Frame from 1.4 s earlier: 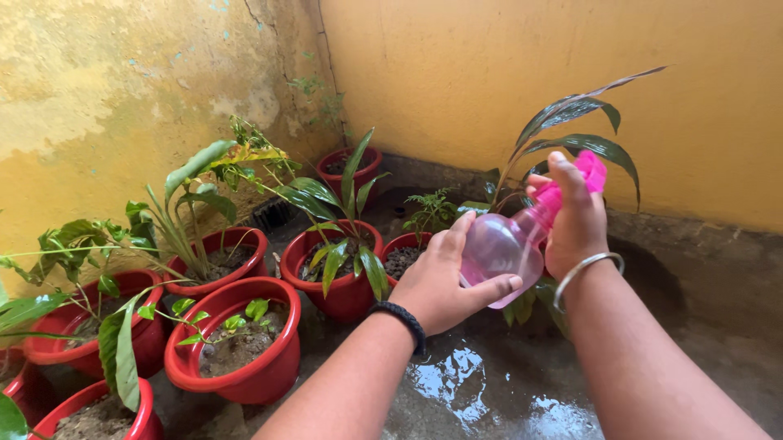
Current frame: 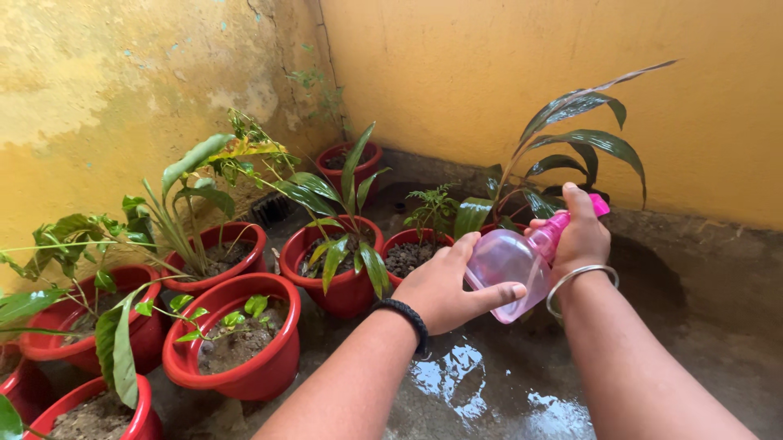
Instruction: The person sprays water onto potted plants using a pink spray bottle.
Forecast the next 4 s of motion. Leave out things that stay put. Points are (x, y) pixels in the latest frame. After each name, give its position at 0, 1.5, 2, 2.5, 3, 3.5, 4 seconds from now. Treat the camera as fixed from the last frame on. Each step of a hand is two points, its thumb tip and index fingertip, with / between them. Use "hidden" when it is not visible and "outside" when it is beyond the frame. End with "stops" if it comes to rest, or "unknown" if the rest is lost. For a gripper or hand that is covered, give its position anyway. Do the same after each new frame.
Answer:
pink spray bottle: (526, 260) (377, 293) (384, 298) (383, 315) (388, 304) (427, 282) (439, 279)
left hand: (520, 296)/(471, 232) (358, 308)/(350, 296) (395, 288)/(385, 245) (408, 276)/(407, 244) (389, 255)/(391, 254) (426, 228)/(418, 229) (433, 215)/(430, 231)
right hand: (572, 184)/(561, 206) (360, 220)/(376, 226) (342, 241)/(373, 236) (353, 250)/(362, 240) (388, 239)/(390, 248) (424, 245)/(414, 257) (436, 245)/(425, 261)

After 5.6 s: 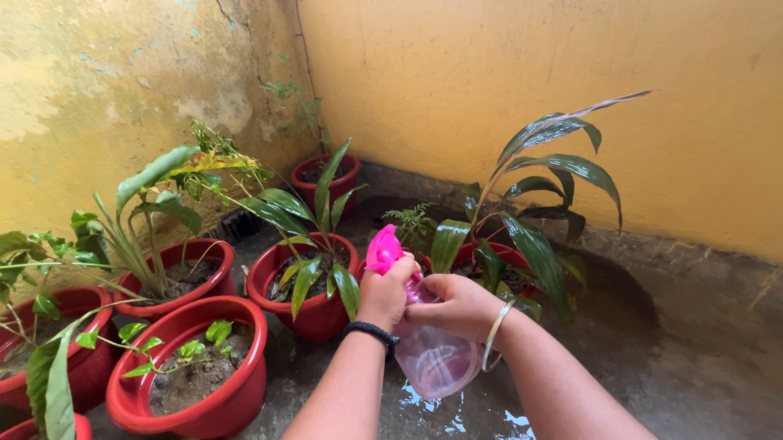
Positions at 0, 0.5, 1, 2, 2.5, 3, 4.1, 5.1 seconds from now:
pink spray bottle: (425, 325) (418, 342) (414, 333) (416, 337) (412, 329) (409, 320) (316, 317) (217, 298)
left hand: (411, 259)/(414, 261) (408, 273)/(412, 281) (402, 264)/(405, 276) (403, 266)/(407, 276) (404, 259)/(404, 267) (409, 247)/(406, 252) (304, 249)/(308, 252) (219, 228)/(224, 237)
right hand: (409, 314)/(412, 310) (404, 322)/(404, 321) (397, 316)/(393, 309) (398, 317)/(402, 319) (399, 313)/(397, 308) (400, 308)/(400, 302) (300, 339)/(323, 284) (187, 322)/(225, 272)

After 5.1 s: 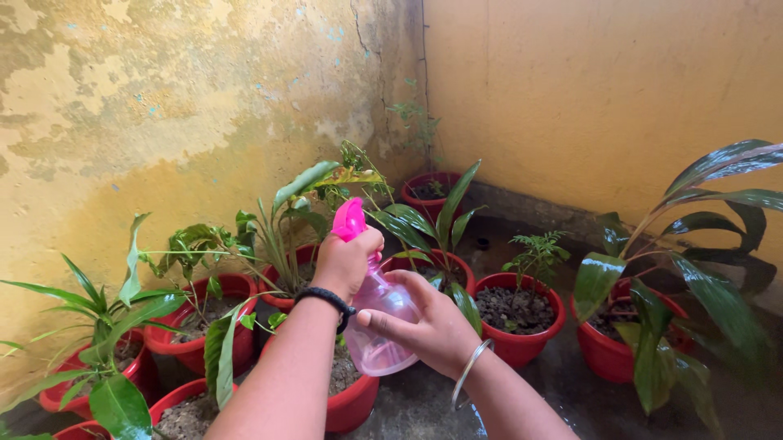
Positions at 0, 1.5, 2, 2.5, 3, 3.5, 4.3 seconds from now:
pink spray bottle: (376, 301) (447, 323) (446, 324) (428, 311) (420, 308) (421, 305) (465, 304)
left hand: (377, 236)/(379, 245) (448, 251)/(449, 257) (446, 253)/(449, 260) (421, 244)/(423, 252) (410, 243)/(412, 253) (406, 239)/(410, 251) (456, 237)/(455, 246)
right hand: (364, 320)/(384, 277) (440, 331)/(454, 300) (437, 333)/(454, 301) (423, 325)/(433, 279) (416, 333)/(427, 282) (419, 327)/(432, 279) (466, 334)/(476, 278)

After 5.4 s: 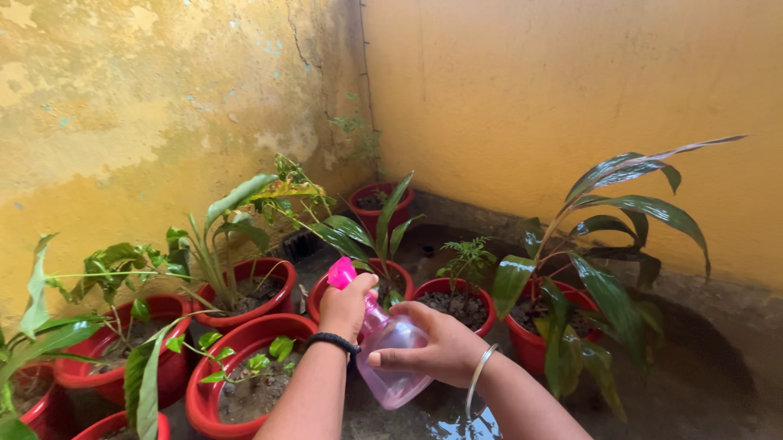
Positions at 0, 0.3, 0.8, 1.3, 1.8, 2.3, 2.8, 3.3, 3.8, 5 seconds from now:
pink spray bottle: (383, 340) (357, 335) (304, 335) (282, 314) (280, 343) (266, 377) (246, 375) (225, 391) (246, 415) (284, 424)
left hand: (370, 276)/(373, 284) (347, 269)/(349, 284) (294, 270)/(296, 281) (277, 242)/(276, 253) (274, 271)/(276, 280) (228, 313)/(239, 306) (209, 367)/(245, 360) (203, 369)/(233, 365) (232, 403)/(245, 394) (272, 411)/(278, 401)
right hand: (376, 362)/(393, 312) (349, 362)/(368, 307) (291, 369)/(313, 306) (267, 352)/(297, 286) (262, 383)/(288, 314) (252, 415)/(278, 344) (223, 394)/(256, 348) (226, 364)/(236, 367) (245, 344)/(252, 348) (281, 340)/(289, 357)

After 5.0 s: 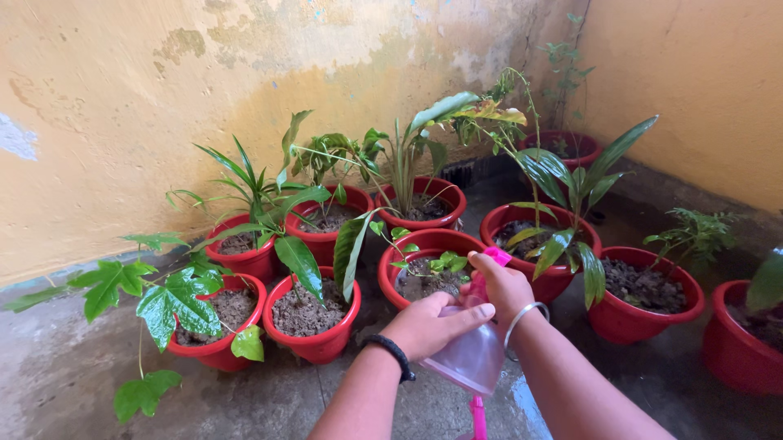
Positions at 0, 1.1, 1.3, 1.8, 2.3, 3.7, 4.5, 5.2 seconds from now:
pink spray bottle: (471, 328) (451, 328) (449, 333) (446, 336) (449, 350) (421, 289) (379, 298) (381, 300)
left hand: (487, 310)/(466, 306) (453, 324)/(423, 298) (452, 333)/(417, 269) (446, 338)/(435, 283) (449, 338)/(446, 305) (403, 246)/(386, 246) (339, 233)/(344, 257) (332, 235)/(338, 247)
right hand: (475, 253)/(473, 272) (418, 262)/(424, 258) (413, 268)/(415, 258) (400, 288)/(412, 277) (403, 284)/(412, 284) (432, 293)/(434, 257) (380, 324)/(388, 263) (381, 330)/(387, 265)

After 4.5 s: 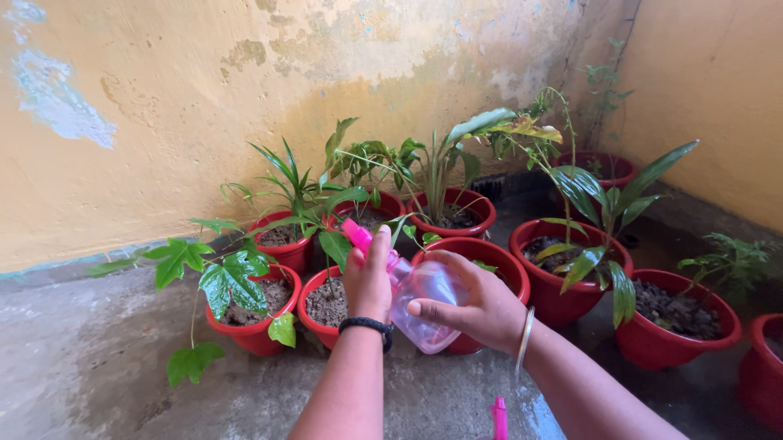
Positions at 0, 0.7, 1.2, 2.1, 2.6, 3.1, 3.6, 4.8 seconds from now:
pink spray bottle: (414, 291) (415, 292) (399, 284) (400, 288) (398, 293) (401, 299) stops
left hand: (381, 229)/(382, 252) (375, 230)/(378, 243) (346, 229)/(359, 240) (362, 233)/(368, 236) (357, 236)/(364, 245) (360, 240)/(368, 250) (358, 241)/(364, 252) (362, 237)/(361, 246)
right hand: (416, 311)/(425, 259) (416, 316)/(423, 261) (423, 298)/(428, 249) (420, 329)/(421, 263) (418, 329)/(424, 266) (418, 319)/(422, 273) (416, 322)/(421, 275) (416, 329)/(423, 275)

